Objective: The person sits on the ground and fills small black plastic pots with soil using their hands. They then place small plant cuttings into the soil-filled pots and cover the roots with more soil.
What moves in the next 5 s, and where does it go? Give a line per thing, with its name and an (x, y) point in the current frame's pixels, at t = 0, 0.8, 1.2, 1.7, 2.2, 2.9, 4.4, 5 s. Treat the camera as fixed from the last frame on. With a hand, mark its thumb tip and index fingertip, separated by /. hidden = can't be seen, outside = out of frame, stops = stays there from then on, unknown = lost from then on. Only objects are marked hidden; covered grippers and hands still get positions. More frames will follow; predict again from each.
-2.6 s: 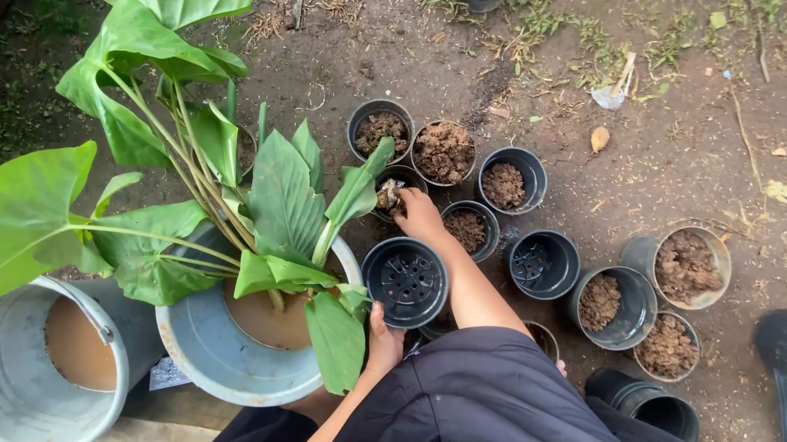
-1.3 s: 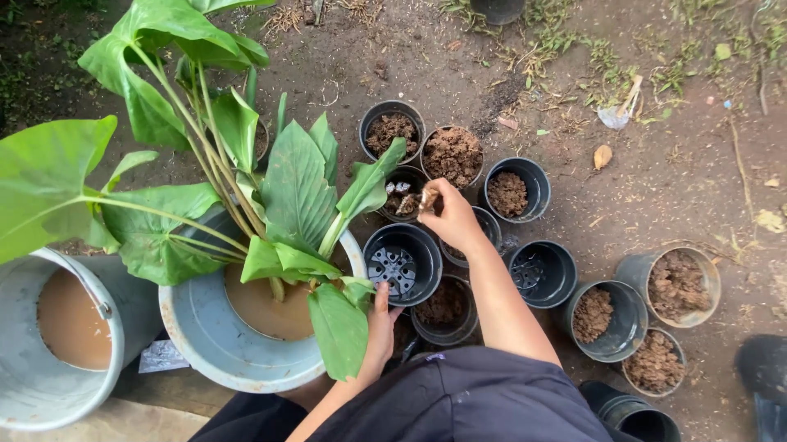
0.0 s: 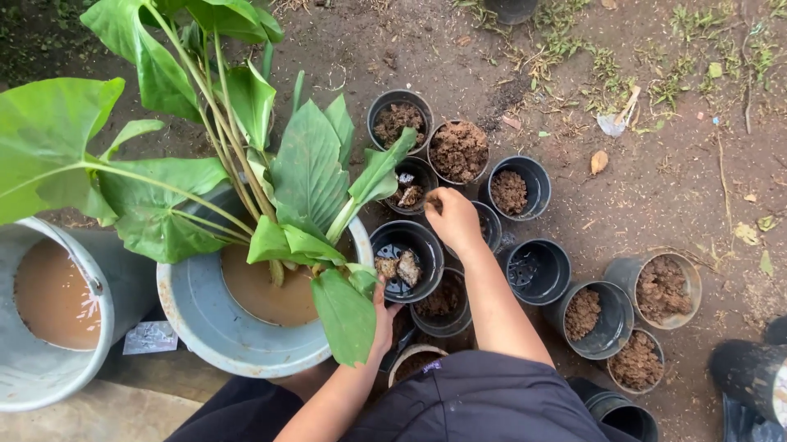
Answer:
black plastic pot: (403, 260) (385, 261) (387, 263) (387, 262) (394, 262) (437, 301) (483, 367) (485, 364)
dirty white foam chunk: (411, 195) hidden hidden hidden (410, 194) (433, 330) (487, 365) (491, 359)
left hand: (378, 273)/(378, 266) (356, 280)/(361, 271) (349, 281)/(356, 270) (348, 283)/(355, 268) (373, 274)/(371, 273) (419, 313)/(394, 290) (454, 384)/(451, 326) (456, 379)/(455, 324)
right hand: (428, 209)/(427, 201) (390, 209)/(395, 187) (394, 222)/(393, 198) (397, 214)/(388, 207) (410, 207)/(407, 187) (433, 332)/(425, 302) (476, 371)/(484, 358) (490, 362)/(491, 357)

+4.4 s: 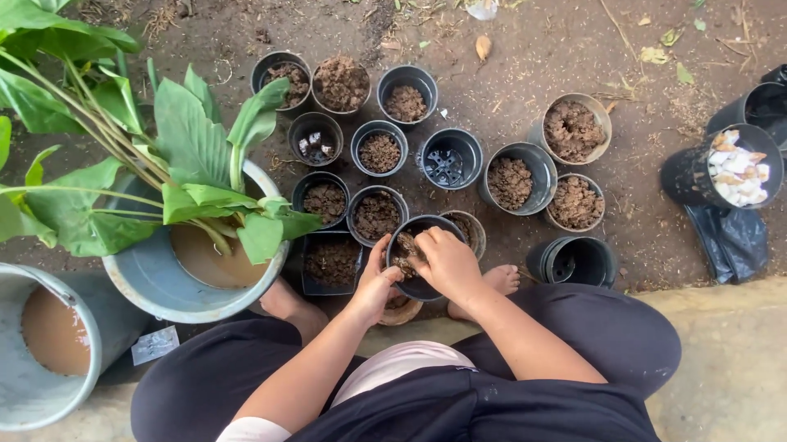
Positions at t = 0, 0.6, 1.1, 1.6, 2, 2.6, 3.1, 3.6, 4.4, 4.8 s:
black plastic pot: (424, 257) (428, 255) (429, 256) (432, 254) (420, 242) (419, 242) (395, 227) (406, 234) stops
dirty white foam chunk: (408, 243) (414, 239) (414, 238) (416, 239) (398, 215) stops
left hand: (400, 277)/(388, 236) (404, 274)/(394, 234) (404, 276)/(393, 235) (407, 273)/(397, 235) (401, 261)/(385, 235) (400, 268)/(389, 241) (383, 253)/(364, 232) (388, 256)/(370, 234) stops
right hand: (415, 259)/(420, 247) (427, 249)/(428, 246) (423, 269)/(421, 249) (431, 251)/(428, 245) (452, 231)/(453, 227) (450, 237)/(455, 230) (454, 263)/(463, 249) (422, 276)/(446, 244) (413, 275)/(437, 255) (421, 269)/(430, 261)

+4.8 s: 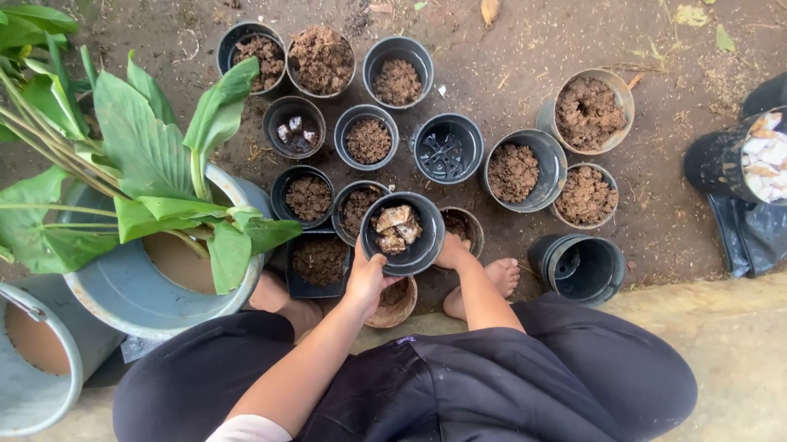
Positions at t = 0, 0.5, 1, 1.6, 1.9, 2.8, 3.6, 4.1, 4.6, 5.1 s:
black plastic pot: (402, 233) (400, 227) (392, 230) (395, 228) (394, 220) (434, 241) (422, 240) (422, 238) (434, 241) (433, 242)
left hand: (381, 259)/(364, 230) (380, 255)/(361, 225) (374, 256)/(354, 228) (375, 254)/(356, 225) (372, 247)/(350, 217) (409, 264)/(388, 227) (396, 261)/(380, 226) (395, 259)/(380, 225) (404, 262)/(390, 227) (402, 264)/(387, 225)
right hand: (420, 255)/(431, 243) (412, 256)/(428, 237) (420, 265)/(427, 238) (420, 260)/(423, 238) (430, 223)/(442, 221) (441, 221)/(442, 217) (418, 231)/(429, 228) (431, 230)/(426, 227) (424, 253)/(439, 227) (427, 244)/(430, 225)

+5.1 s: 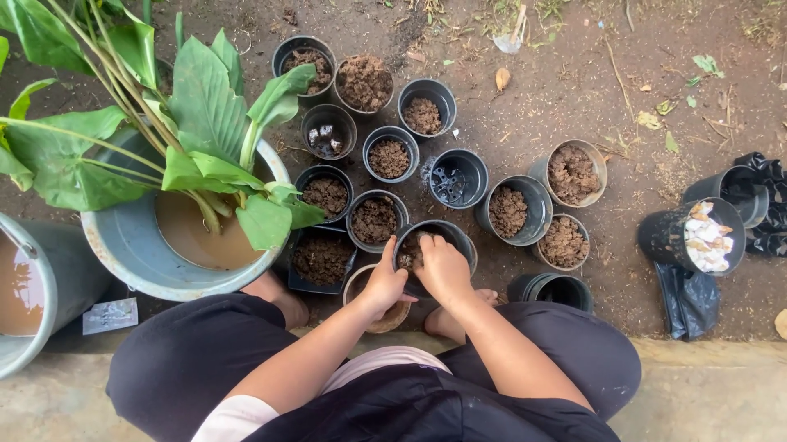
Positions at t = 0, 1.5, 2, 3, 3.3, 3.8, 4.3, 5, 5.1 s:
black plastic pot: (432, 257) (428, 249) (428, 250) (432, 255) (434, 256) (429, 245) (408, 227) stops
dirty white foam chunk: hidden (422, 233) (422, 234) (425, 237) (427, 239) (421, 232) (398, 217) stops
left hand: (403, 271)/(391, 237) (398, 264)/(388, 230) (399, 265)/(388, 231) (402, 267)/(395, 232) (403, 269)/(394, 234) (404, 262)/(387, 231) (392, 248)/(369, 225) (390, 255)/(375, 228) (388, 255)/(373, 227)
right hand: (420, 262)/(426, 246) (421, 268)/(418, 255) (425, 261)/(422, 256) (432, 257)/(430, 256) (424, 262)/(426, 259) (433, 253)/(431, 254) (451, 259)/(454, 254) (421, 253)/(433, 252) (417, 254)/(431, 253)

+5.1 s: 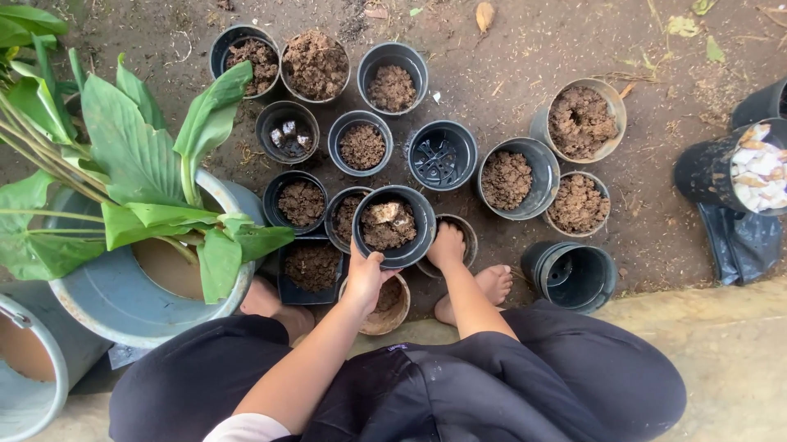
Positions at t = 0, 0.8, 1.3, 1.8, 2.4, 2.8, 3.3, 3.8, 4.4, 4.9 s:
black plastic pot: (393, 227) (396, 229) (393, 231) (398, 226) (435, 252) (431, 252) (420, 248) stops
left hand: (379, 259)/(360, 229) (380, 259)/(361, 228) (377, 261)/(356, 226) (379, 253)/(352, 225) (410, 281)/(389, 240) (401, 280)/(380, 240) (395, 273)/(375, 237) stops
right hand: (423, 235)/(440, 230) (419, 234)/(432, 229) (421, 239)/(432, 234) (444, 239)/(450, 227) (438, 262)/(447, 244) (427, 256)/(424, 238) (428, 239)/(419, 231) (418, 247)/(416, 228) (419, 233)/(421, 228) (423, 236)/(420, 231)

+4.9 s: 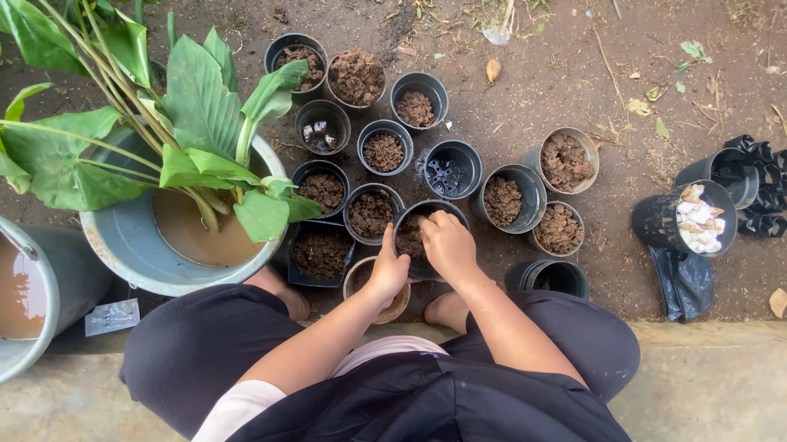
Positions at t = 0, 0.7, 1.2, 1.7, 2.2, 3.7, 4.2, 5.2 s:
right hand: (426, 233)/(424, 228) (421, 237)/(419, 234) (420, 240)/(421, 235) (419, 235)/(424, 233) (415, 239)/(414, 238) (432, 235)/(428, 229) (427, 234)/(429, 233) (442, 225)/(438, 217)

